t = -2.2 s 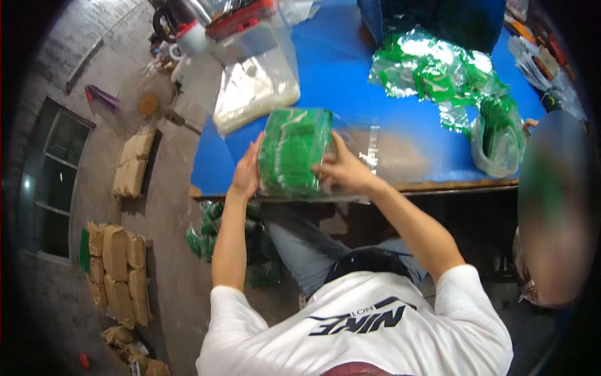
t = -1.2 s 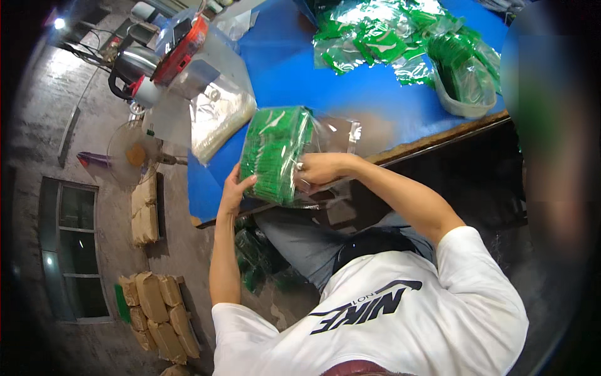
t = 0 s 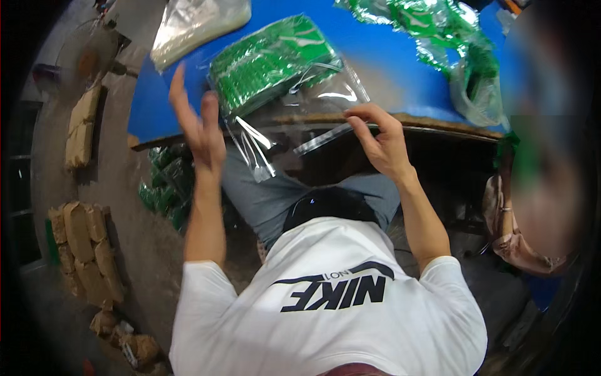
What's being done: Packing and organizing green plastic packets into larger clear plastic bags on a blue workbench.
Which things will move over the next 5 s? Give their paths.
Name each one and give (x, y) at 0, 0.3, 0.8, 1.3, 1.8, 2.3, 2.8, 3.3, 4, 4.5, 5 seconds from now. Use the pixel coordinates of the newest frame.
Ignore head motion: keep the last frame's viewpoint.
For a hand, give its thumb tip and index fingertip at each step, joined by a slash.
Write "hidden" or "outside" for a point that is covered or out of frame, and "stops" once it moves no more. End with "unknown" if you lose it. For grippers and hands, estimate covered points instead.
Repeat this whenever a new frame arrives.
clear bag filled with green packets: (274, 73) (277, 73) (290, 72) (283, 71) (283, 72) (279, 61) (277, 58) (288, 41) (291, 91) (288, 98) (291, 124)
left hand: (235, 98)/(198, 72) (258, 169)/(230, 156) (234, 68)/(217, 59) (186, 76)/(176, 68) (238, 142)/(246, 128) (198, 86)/(198, 80) (150, 54)/(161, 48) (182, 27)/(189, 34) (220, 106)/(223, 125) (212, 89)/(201, 91) (233, 138)/(233, 135)
right hand: (352, 120)/(351, 114) (275, 162)/(267, 153) (296, 185)/(294, 177) (424, 187)/(425, 185) (370, 91)/(362, 83) (359, 25)/(359, 19) outside outside (355, 77)/(360, 91) (274, 70)/(290, 60) (309, 62)/(325, 64)

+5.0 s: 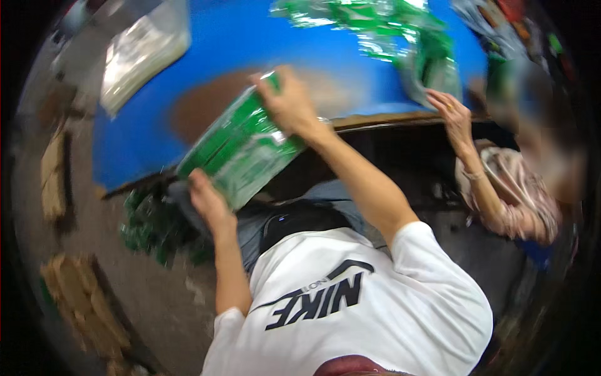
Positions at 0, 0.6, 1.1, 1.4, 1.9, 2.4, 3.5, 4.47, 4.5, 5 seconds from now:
clear bag filled with green packets: (246, 146) (142, 256) (152, 265) (150, 248) (130, 242) (107, 227) hidden hidden hidden hidden
stack of green packets: (432, 58) (432, 58) (439, 76) (431, 29) (373, 96) (297, 91) (232, 85) (252, 123) (264, 126) (306, 98)
left hand: (192, 171)/(194, 167) (175, 230)/(189, 213) (173, 261)/(179, 247) (166, 271)/(169, 258) (146, 272)/(146, 251) (169, 206)/(126, 183) (243, 107)/(197, 62) (240, 126)/(219, 98) (246, 128)/(233, 102) (204, 71)/(211, 47)
right hand: (251, 80)/(270, 77) (435, 111)/(457, 64) (464, 77)/(453, 59) (455, 28)/(442, 14) (409, 81)/(402, 56) (292, 74)/(293, 66) (244, 115)/(249, 54) (276, 77)/(268, 102) (270, 72)/(259, 100) (316, 74)/(300, 78)

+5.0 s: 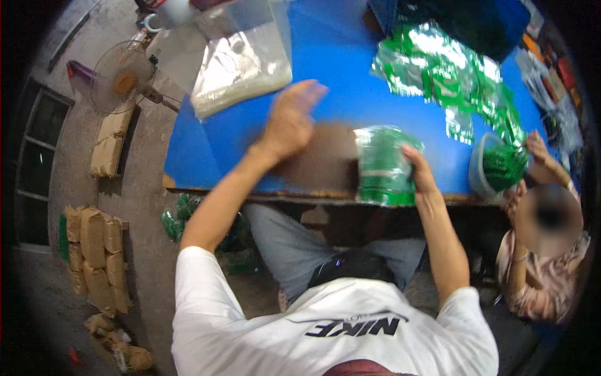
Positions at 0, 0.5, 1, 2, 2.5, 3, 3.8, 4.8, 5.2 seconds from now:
stack of green packets: (386, 165) (399, 177) (390, 164) (409, 174) (430, 179) (414, 168) (383, 168) (375, 192) (351, 186)
clear plastic bag: hidden (244, 66) (261, 137) (318, 156) (330, 151) (334, 144) (392, 174) (399, 200) (383, 198)
left hand: (301, 115)/(313, 95) (233, 75)/(228, 83) (280, 135)/(270, 143) (357, 144)/(351, 139) (363, 152)/(355, 148) (354, 139)/(351, 140) (436, 246)/(445, 237) (379, 184)/(367, 158) (307, 153)/(330, 152)
right hand: (402, 149)/(385, 146) (424, 160)/(401, 155) (415, 150)/(394, 145) (415, 154)/(406, 154) (442, 158)/(430, 156) (417, 147)/(407, 148) (389, 159)/(373, 142) (374, 171)/(362, 166) (358, 144)/(348, 157)

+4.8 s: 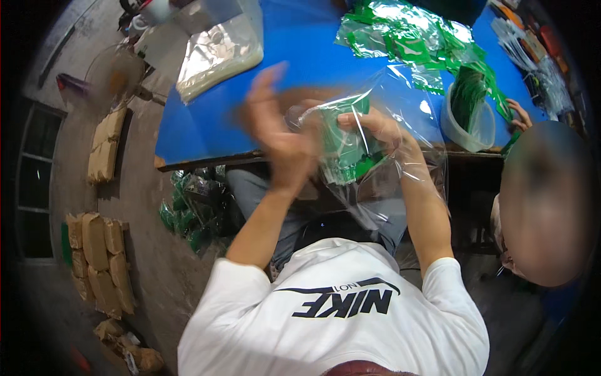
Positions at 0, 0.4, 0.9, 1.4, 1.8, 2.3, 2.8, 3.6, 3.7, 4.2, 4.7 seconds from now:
stack of green packets: (346, 139) (326, 139) (322, 108) (316, 109) (314, 99) (316, 101) (310, 103) (318, 98) (304, 94) (261, 90) (256, 93)
clear plastic bag: (371, 146) (358, 149) (344, 127) (338, 125) (333, 112) (336, 112) (331, 118) (341, 121) (327, 117) (276, 111) (274, 103)
left hand: (336, 117)/(323, 96) (280, 110)/(304, 111) (293, 112)/(298, 110) (278, 102)/(292, 102) (272, 113)/(269, 105) (303, 84)/(290, 74) (287, 102)/(279, 90) (333, 111)/(324, 84) (318, 108)/(310, 83) (264, 102)/(258, 74) (297, 106)/(275, 82)
right hand: (340, 117)/(332, 117) (327, 98)/(322, 115) (358, 98)/(320, 100) (328, 104)/(313, 117) (337, 102)/(326, 110) (357, 105)/(359, 117) (343, 116)/(338, 115) (440, 76)/(482, 66) (446, 74)/(480, 63) (461, 67)/(491, 60) (476, 99)/(477, 84)

